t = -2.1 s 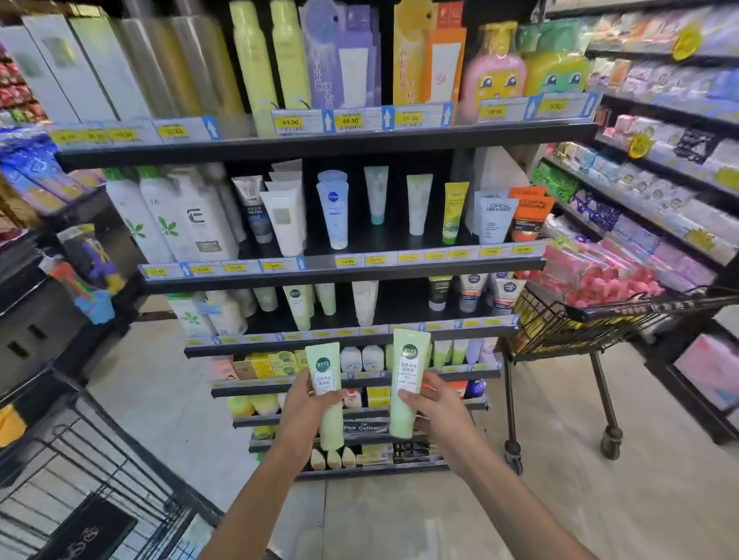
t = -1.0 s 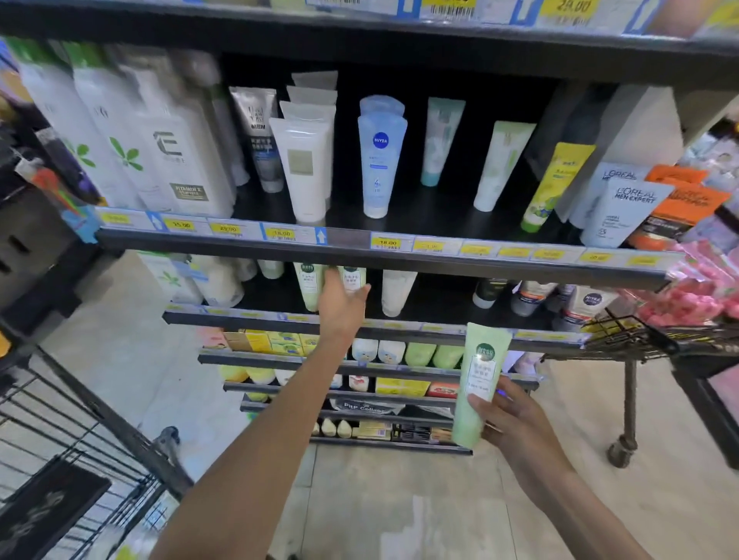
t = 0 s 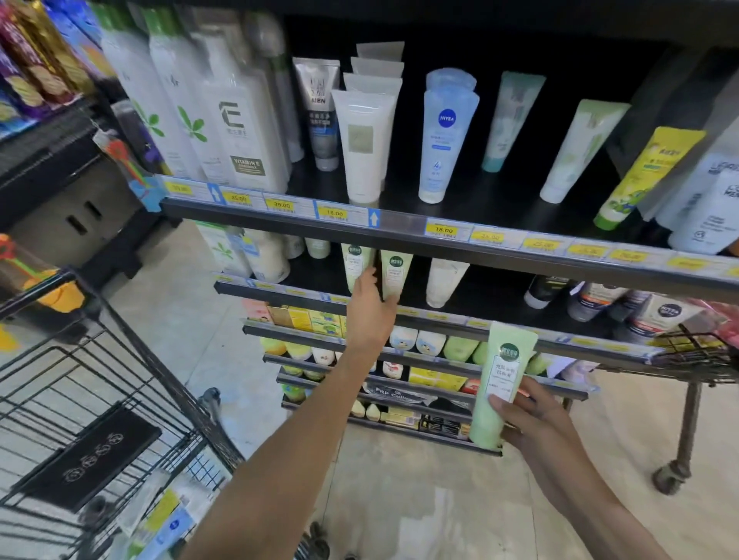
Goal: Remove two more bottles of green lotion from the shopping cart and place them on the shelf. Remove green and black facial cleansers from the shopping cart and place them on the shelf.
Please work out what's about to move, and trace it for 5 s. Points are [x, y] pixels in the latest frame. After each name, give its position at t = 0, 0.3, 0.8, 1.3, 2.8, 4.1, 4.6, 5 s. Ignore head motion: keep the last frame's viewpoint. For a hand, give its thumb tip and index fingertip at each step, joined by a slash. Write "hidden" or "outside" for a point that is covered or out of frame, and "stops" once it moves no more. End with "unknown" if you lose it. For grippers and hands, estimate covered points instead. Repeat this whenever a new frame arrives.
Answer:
light green lotion tube with round dark logo: [501, 384] [437, 355] [360, 315] [357, 279] [325, 256] [319, 261] stops
left hand: [394, 295]/[376, 270] [335, 306]/[315, 282] [313, 304]/[304, 286] [316, 302]/[307, 288] [313, 303]/[302, 293] [268, 353]/[261, 329] [176, 478]/[165, 451] outside
right hand: [492, 402]/[492, 372] [423, 375]/[430, 343] [347, 328]/[358, 309] [346, 295]/[359, 275] [319, 272]/[330, 253] [270, 357]/[291, 324] [220, 489]/[238, 438] outside

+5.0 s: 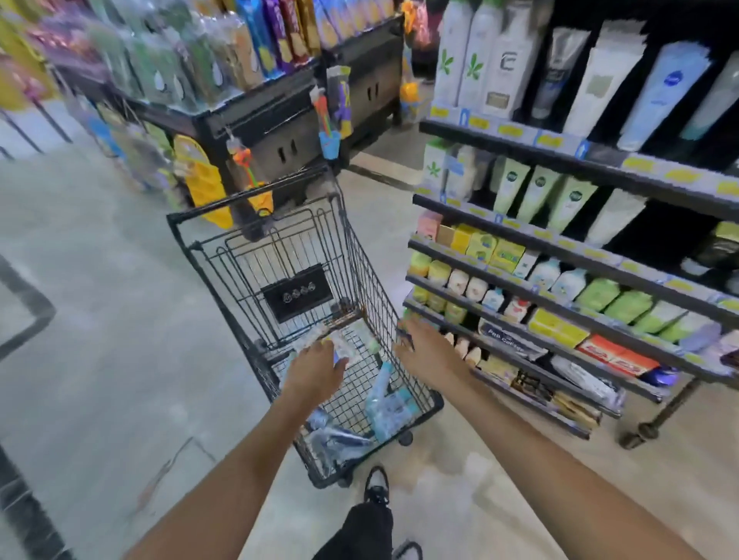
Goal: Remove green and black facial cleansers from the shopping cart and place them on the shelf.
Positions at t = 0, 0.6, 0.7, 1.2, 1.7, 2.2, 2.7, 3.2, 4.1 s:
sage green cleanser tube with black cap: hidden [320, 377] [320, 377] [320, 377] [320, 377] [325, 374] [322, 330] [336, 300] [536, 312]
black and lime cleanser tube with white cap: [345, 348] [345, 348] [345, 348] [345, 348] [345, 348] [348, 330] [363, 316] [398, 293] [617, 343]
left hand: [345, 358]/[328, 344] [308, 375]/[298, 370] [309, 374]/[298, 369] [312, 373]/[307, 368] [314, 382]/[314, 367] [319, 381]/[319, 362] [324, 332]/[316, 329] [344, 310]/[332, 291] [520, 317]/[526, 295]
right hand: [395, 341]/[401, 319] [355, 350]/[360, 335] [353, 349]/[359, 338] [354, 349]/[358, 342] [344, 348]/[346, 336] [354, 340]/[352, 322] [359, 318]/[365, 308] [398, 283]/[401, 283] [645, 324]/[641, 318]

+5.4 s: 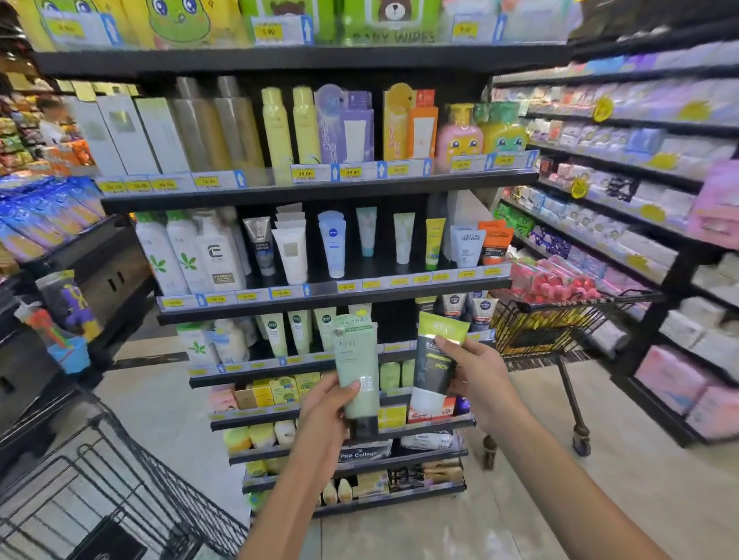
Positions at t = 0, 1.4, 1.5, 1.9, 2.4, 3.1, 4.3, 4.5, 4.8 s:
sage green cleanser tube with black cap: [358, 374] [410, 375] [410, 379] [406, 406] [393, 410] [389, 402] [297, 383] [263, 392] [243, 379]
black and lime cleanser tube with white cap: [436, 363] [475, 358] [472, 358] [443, 325] [427, 313] stops
left hand: [360, 389]/[358, 370] [417, 390]/[412, 370] [416, 394]/[411, 374] [412, 415]/[403, 401] [399, 421]/[393, 403] [393, 415]/[388, 397] [325, 390]/[298, 380] [287, 397]/[263, 388] [262, 388]/[237, 376]
right hand: [436, 342]/[433, 342] [471, 354]/[468, 350] [468, 354]/[464, 347] [441, 328]/[442, 315] [427, 318]/[426, 305] [429, 320]/[430, 309] [359, 344]/[357, 327] [335, 356]/[333, 340] [327, 364]/[328, 347]

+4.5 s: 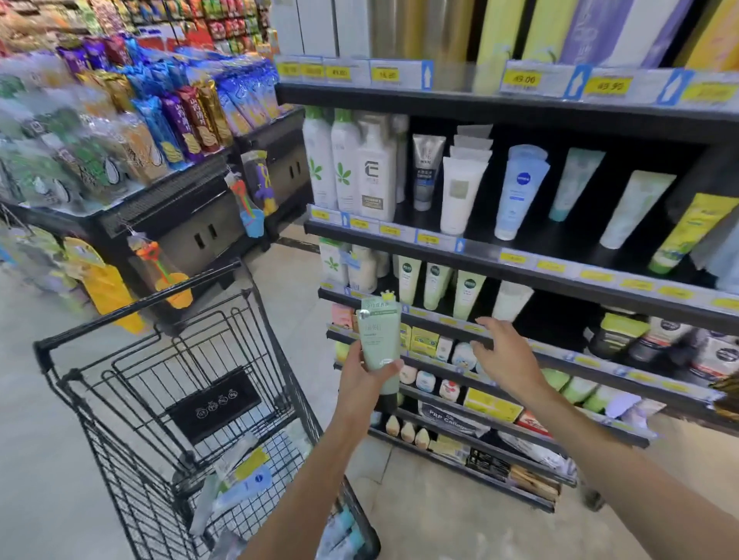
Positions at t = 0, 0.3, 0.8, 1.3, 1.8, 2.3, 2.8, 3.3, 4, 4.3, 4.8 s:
sage green cleanser tube with black cap: [380, 346] [366, 319] [379, 280] [384, 265] [389, 266] [389, 268] [388, 265] [387, 263] [391, 264] [387, 270] [387, 270]
left hand: [402, 367]/[381, 343] [381, 339]/[361, 314] [391, 303]/[374, 280] [393, 285]/[371, 260] [399, 280]/[381, 255] [396, 286]/[376, 262] [394, 282]/[373, 262] [391, 282]/[369, 261] [396, 283]/[373, 260] [404, 288]/[395, 279] [416, 287]/[402, 292]
right hand: [472, 341]/[476, 319] [457, 340]/[464, 319] [455, 350]/[462, 326] [455, 351]/[460, 321] [456, 356]/[460, 323] stops

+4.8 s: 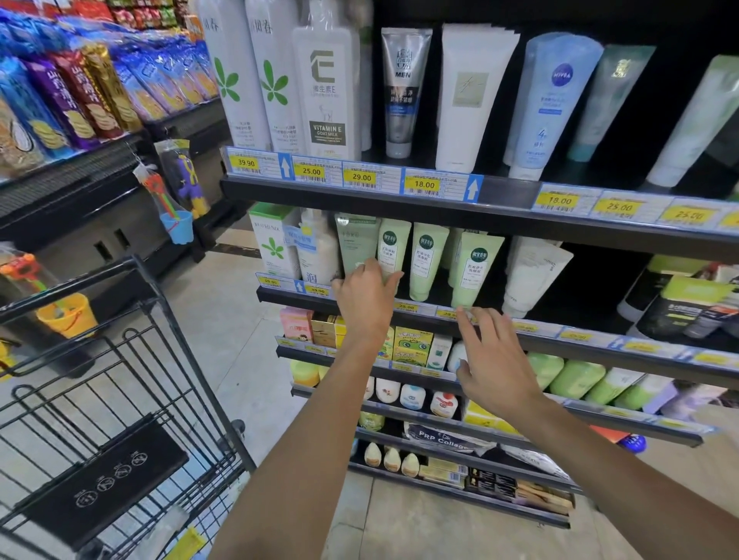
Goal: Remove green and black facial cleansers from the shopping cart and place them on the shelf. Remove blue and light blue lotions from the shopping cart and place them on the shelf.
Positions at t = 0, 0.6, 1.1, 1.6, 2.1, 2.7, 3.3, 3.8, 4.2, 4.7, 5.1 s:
blue Nivea tube: hidden hidden hidden hidden outside outside outside outside [96, 526] [198, 557] outside
light blue tube with teal cap: outside outside outside outside outside outside outside outside [190, 529] outside outside
left hand: [399, 269]/[379, 278] [398, 273]/[381, 281] [394, 277]/[379, 284] [394, 281]/[379, 288] [278, 433]/[256, 421] outside outside outside outside/[116, 555] outside/[222, 544] outside
right hand: [468, 367]/[466, 316] [468, 367]/[465, 315] [469, 369]/[466, 317] [467, 369]/[464, 316] [387, 437]/[379, 385] outside outside outside outside/[187, 525] outside/[364, 537] outside

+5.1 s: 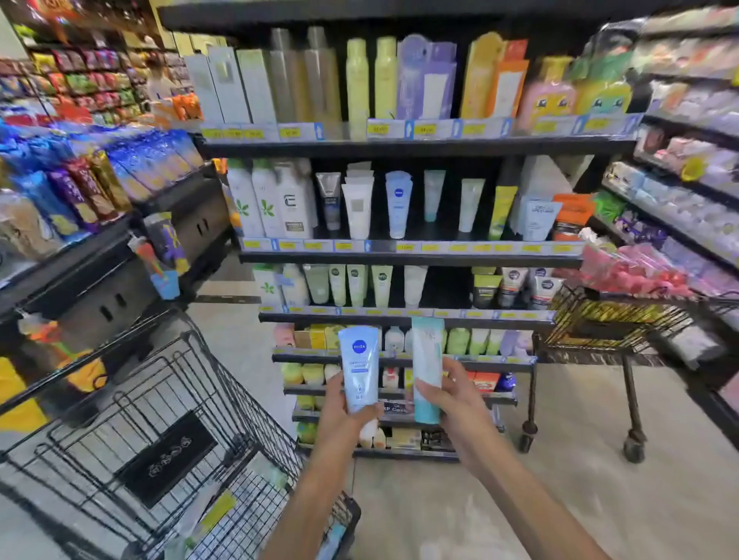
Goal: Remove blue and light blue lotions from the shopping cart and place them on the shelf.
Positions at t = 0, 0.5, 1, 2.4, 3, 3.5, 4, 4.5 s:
blue Nivea tube: [360, 373] [406, 344] [412, 299] [392, 213] stops
light blue tube with teal cap: [427, 368] [475, 345] [489, 301] [463, 232] [457, 223] [446, 196] [432, 212] [431, 207]
left hand: [385, 411]/[360, 375] [433, 374]/[402, 339] [436, 324]/[410, 298] [402, 233]/[386, 224] [402, 232]/[383, 226] [401, 259]/[389, 251] stops
right hand: [416, 387]/[427, 362] [462, 366]/[471, 340] [474, 320]/[479, 300] [456, 248]/[460, 235] [449, 239]/[453, 226] [437, 213]/[446, 198] [425, 227]/[434, 212] [424, 224]/[432, 213]

